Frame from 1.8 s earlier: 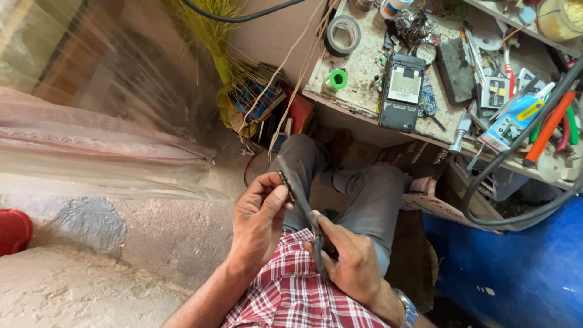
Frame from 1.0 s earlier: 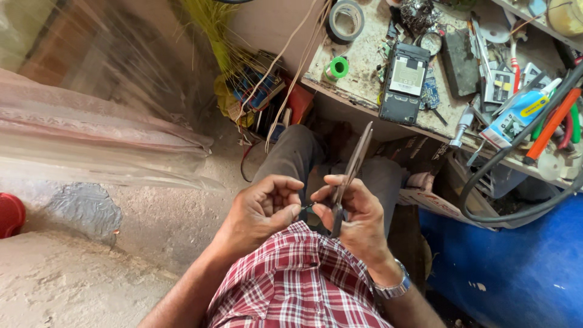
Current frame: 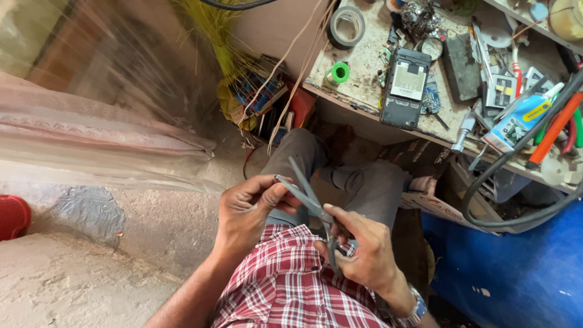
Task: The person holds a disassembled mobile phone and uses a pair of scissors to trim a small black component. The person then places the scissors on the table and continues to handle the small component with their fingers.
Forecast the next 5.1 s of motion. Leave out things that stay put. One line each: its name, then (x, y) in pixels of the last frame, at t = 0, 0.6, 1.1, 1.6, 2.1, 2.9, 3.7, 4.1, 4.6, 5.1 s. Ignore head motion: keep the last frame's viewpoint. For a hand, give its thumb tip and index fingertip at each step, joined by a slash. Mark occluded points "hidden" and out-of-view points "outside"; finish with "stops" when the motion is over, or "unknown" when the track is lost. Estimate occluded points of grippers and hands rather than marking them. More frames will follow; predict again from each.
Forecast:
metal scissors with black handles: (321, 214) (320, 218) (316, 218) (315, 221) (335, 220) (330, 221) (328, 224) (321, 220) (358, 215) (389, 199)
small thin black phone component: (284, 181) (280, 181) (277, 180) (279, 184) (282, 182) (280, 193) (304, 198) (293, 192) (322, 224) (333, 209)
left hand: (281, 188)/(288, 182) (277, 189)/(284, 184) (276, 188)/(281, 183) (273, 190)/(279, 183) (270, 184)/(279, 182) (275, 194)/(280, 187) (297, 201)/(300, 192) (288, 198)/(291, 188) (304, 221)/(309, 219) (321, 212)/(328, 206)
right hand: (315, 243)/(327, 204) (317, 245)/(326, 204) (313, 243)/(325, 206) (310, 242)/(323, 208) (321, 250)/(325, 211) (326, 252)/(319, 222) (333, 253)/(316, 230) (326, 252)/(322, 213) (337, 235)/(358, 204) (348, 215)/(368, 192)

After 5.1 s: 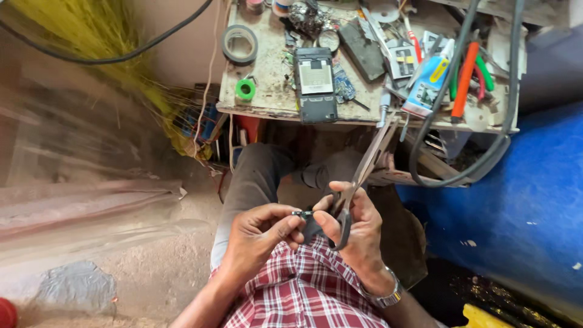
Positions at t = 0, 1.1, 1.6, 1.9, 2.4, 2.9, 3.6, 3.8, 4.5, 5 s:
metal scissors with black handles: (353, 187) (316, 216) (318, 222) (317, 224) (317, 227) (316, 227) (311, 228) (311, 228) (318, 225) (320, 227)
small thin black phone component: (303, 214) (279, 199) (272, 195) (270, 196) (273, 200) (271, 197) stops
left hand: (292, 221)/(299, 212) (272, 204)/(280, 197) (268, 202)/(275, 194) (266, 202)/(273, 195) (269, 206)/(273, 198) (272, 208)/(272, 196) (275, 211)/(269, 189) (272, 213)/(258, 178) (271, 206)/(256, 181) (269, 206)/(255, 181)
right hand: (319, 216)/(332, 186) (307, 242)/(322, 203) (316, 245)/(324, 208) (317, 247)/(323, 210) (318, 249)/(322, 211) (318, 249)/(321, 212) (311, 251)/(318, 215) (311, 253)/(319, 214) (320, 253)/(326, 213) (322, 255)/(329, 213)

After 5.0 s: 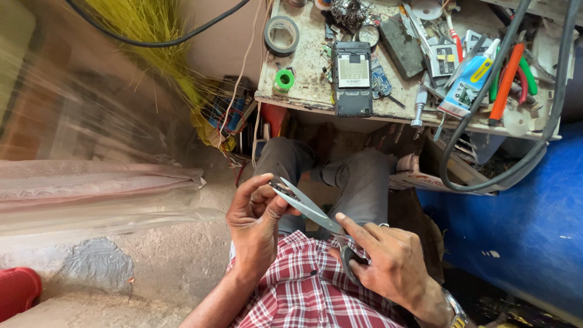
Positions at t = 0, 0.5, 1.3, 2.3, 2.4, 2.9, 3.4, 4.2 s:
metal scissors with black handles: (332, 226) (331, 226) (332, 230) (331, 231) (331, 231) (335, 235) (344, 191) (328, 183)
small thin black phone component: (284, 190) (284, 192) (283, 195) (281, 198) (281, 198) (274, 197) (287, 207) (291, 210)
left hand: (283, 202)/(269, 177) (285, 203)/(272, 178) (284, 207)/(272, 182) (283, 208)/(270, 183) (283, 209)/(270, 183) (273, 205)/(258, 183) (285, 216)/(268, 198) (279, 213)/(276, 205)
right hand: (332, 254)/(341, 212) (333, 252)/(339, 212) (336, 255)/(341, 215) (332, 252)/(339, 215) (331, 252)/(339, 215) (330, 270)/(331, 234) (315, 228)/(320, 190) (302, 217)/(308, 184)

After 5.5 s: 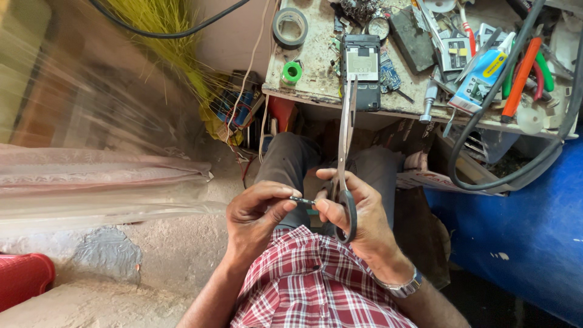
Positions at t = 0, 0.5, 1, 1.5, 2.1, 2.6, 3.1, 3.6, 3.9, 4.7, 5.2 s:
metal scissors with black handles: (343, 168) (345, 165) (368, 161) (372, 158) (365, 160) (517, 150) (499, 92) (503, 73) stops
small thin black phone component: (303, 200) (308, 199) (313, 200) (313, 197) (312, 201) (280, 189) (318, 171) (326, 171) (317, 178) (316, 185) (315, 185)
left hand: (292, 206)/(288, 193) (294, 208)/(293, 194) (298, 205)/(297, 194) (296, 205)/(294, 193) (301, 205)/(299, 193) (269, 191)/(269, 182) (302, 179)/(302, 167) (311, 179)/(310, 168) (312, 188)/(309, 171) (318, 188)/(318, 180) (312, 195)/(306, 175)
right hand: (320, 204)/(318, 175) (326, 199)/(323, 173) (332, 202)/(334, 170) (336, 199)/(336, 168) (330, 203)/(332, 170) (471, 177)/(493, 153) (473, 116)/(492, 108) (356, 177)/(361, 155) (334, 183)/(331, 172) (331, 188)/(333, 179) (333, 190)/(332, 181)

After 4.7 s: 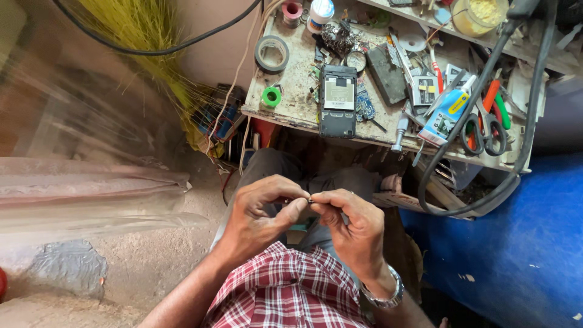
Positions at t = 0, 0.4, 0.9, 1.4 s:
left hand: (302, 204)/(303, 196) (296, 212)/(291, 191) (300, 215)/(290, 194) (294, 212)/(284, 199)

